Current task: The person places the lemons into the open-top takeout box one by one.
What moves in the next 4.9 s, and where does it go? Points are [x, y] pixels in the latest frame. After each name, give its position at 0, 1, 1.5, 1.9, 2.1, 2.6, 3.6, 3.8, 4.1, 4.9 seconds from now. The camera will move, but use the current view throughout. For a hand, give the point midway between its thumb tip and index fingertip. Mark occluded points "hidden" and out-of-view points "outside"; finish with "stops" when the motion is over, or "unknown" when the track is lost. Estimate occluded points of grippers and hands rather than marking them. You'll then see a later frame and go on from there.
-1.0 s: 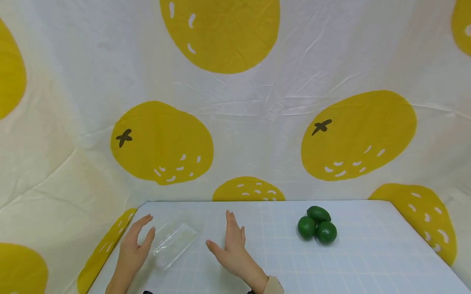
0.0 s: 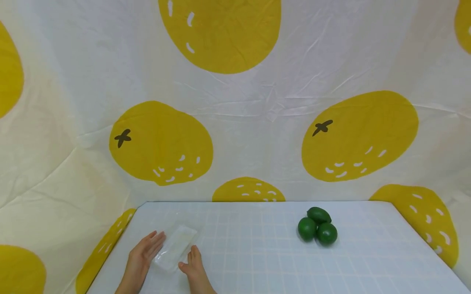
clear plastic takeout box: [175, 245] [192, 242] [205, 242] [215, 243] [221, 243] [232, 241] [248, 238] [254, 238] stops
left hand: [148, 236] [167, 239] [183, 238] [194, 240] [199, 240] [210, 240] [231, 242] [235, 242] stops
right hand: [184, 258] [203, 263] [218, 262] [231, 262] [237, 261] [250, 260] [270, 254] [274, 253] [276, 252] [277, 250]

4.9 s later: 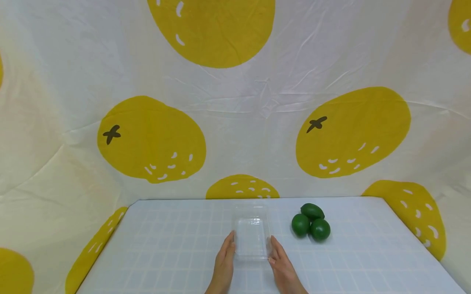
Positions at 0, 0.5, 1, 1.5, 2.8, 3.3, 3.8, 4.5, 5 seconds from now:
green lemon: [300, 225] [300, 225] [300, 225] [300, 225] [300, 225] [294, 227] [288, 231] [286, 231] [286, 222]
left hand: [232, 239] [230, 237] [231, 239] [237, 245] stops
right hand: [271, 247] [278, 246] [285, 239] [302, 213] [294, 226] [289, 230] [281, 234] [281, 233] [282, 223]

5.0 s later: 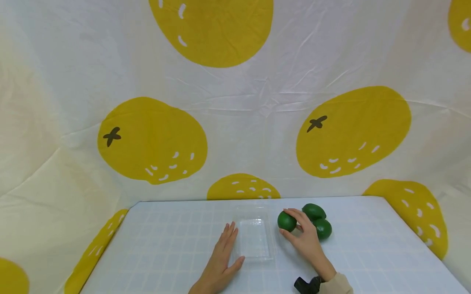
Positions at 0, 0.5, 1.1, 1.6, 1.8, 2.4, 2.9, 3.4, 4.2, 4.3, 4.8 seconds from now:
green lemon: [287, 221] [270, 208] [250, 215] [247, 218] [247, 220] stops
right hand: [283, 222] [264, 209] [242, 216] [241, 219] [241, 221] stops

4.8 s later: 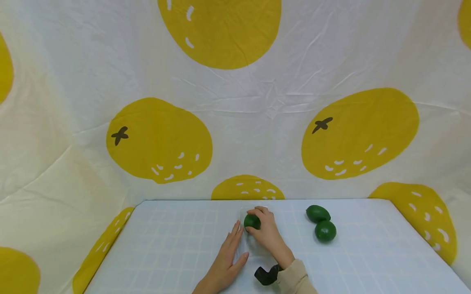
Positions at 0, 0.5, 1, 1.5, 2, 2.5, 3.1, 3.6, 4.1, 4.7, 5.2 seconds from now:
green lemon: [325, 231] [325, 231] [325, 231] [325, 231] [326, 232] [326, 232] [325, 232] [322, 230] [314, 225] [283, 216] [268, 222]
right hand: [246, 223] [265, 211] [307, 205] [335, 217] [328, 224] [324, 229] [323, 229] [322, 228] [314, 223] [283, 216] [264, 225]

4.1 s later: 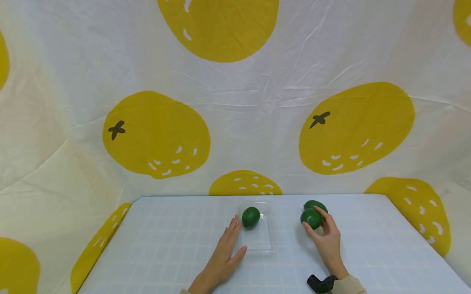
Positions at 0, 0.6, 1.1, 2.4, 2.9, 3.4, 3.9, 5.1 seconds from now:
green lemon: [311, 219] [281, 210] [266, 216] [263, 227] stops
right hand: [311, 218] [281, 210] [262, 219] [259, 229] [257, 230] [257, 227] [268, 211] [310, 205]

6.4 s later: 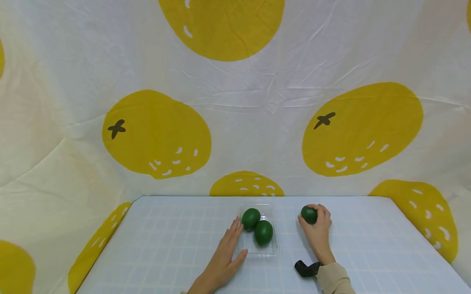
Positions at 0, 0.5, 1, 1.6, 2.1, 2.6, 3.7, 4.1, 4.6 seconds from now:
green lemon: [310, 215] [309, 216] [309, 216] [308, 214] [303, 207] [286, 206] [251, 238] stops
right hand: [305, 214] [305, 216] [305, 215] [304, 213] [298, 207] [282, 209] [247, 246] stops

